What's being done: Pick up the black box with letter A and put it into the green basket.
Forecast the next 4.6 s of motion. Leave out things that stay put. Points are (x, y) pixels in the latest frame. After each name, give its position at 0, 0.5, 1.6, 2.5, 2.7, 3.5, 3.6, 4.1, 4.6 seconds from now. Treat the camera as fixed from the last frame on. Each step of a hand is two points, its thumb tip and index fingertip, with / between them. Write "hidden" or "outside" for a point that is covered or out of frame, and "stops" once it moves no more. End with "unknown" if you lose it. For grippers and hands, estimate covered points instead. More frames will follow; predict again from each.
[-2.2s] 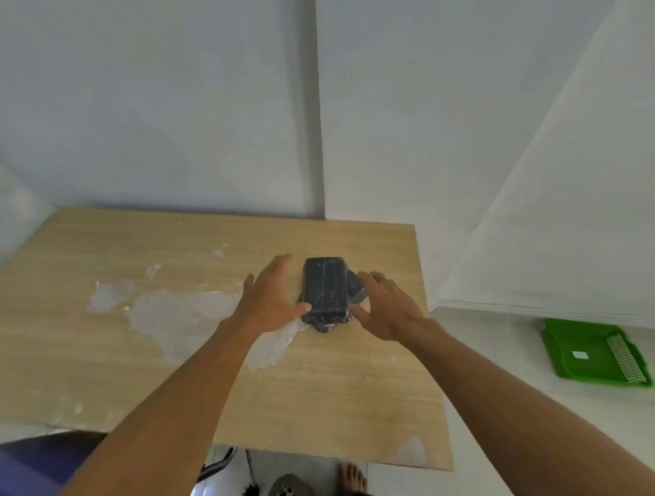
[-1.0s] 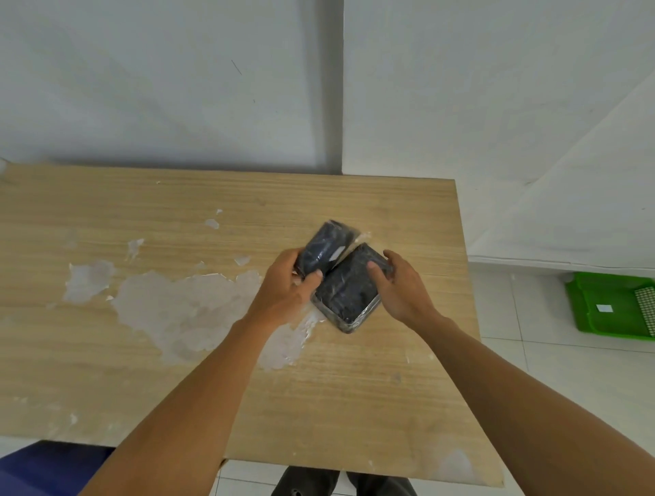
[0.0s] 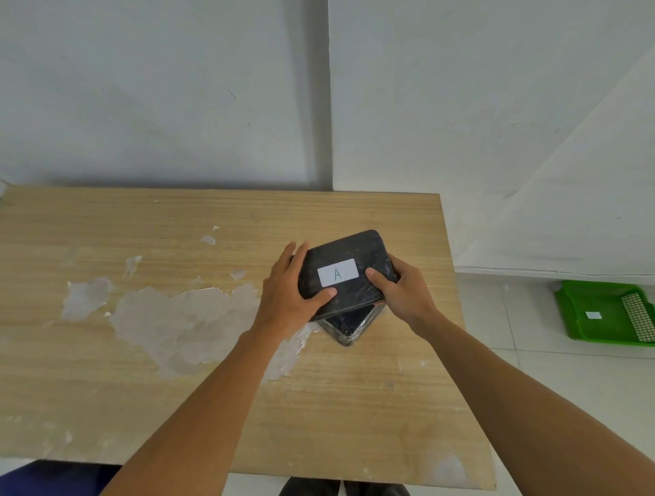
black box labeled A: (345, 273) (379, 292) outside outside outside (635, 309) (622, 307) (589, 303) (586, 302)
left hand: (333, 289)/(306, 242) (354, 279)/(347, 255) outside outside outside (629, 324)/(617, 293) (615, 322)/(604, 292) (591, 315)/(580, 293) (597, 314)/(588, 291)
right hand: (369, 270)/(368, 255) (413, 292)/(411, 280) outside outside outside (639, 325)/outside (626, 323)/(647, 305) (594, 318)/(607, 299) (610, 315)/(615, 305)

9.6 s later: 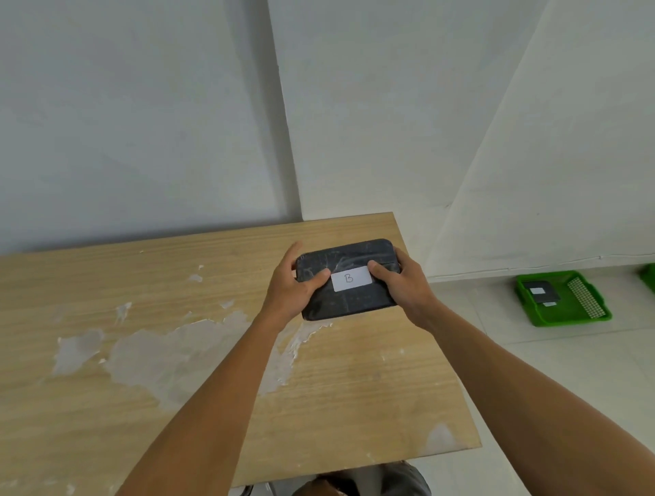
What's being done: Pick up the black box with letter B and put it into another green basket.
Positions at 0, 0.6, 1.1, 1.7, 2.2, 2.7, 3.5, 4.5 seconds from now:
black box labeled B: (349, 279) (489, 300) outside outside outside outside outside outside
left hand: (330, 268)/(306, 242) (464, 285)/(452, 269) outside outside outside outside outside outside
right hand: (369, 259)/(374, 249) (520, 285)/(526, 269) outside outside outside outside outside outside

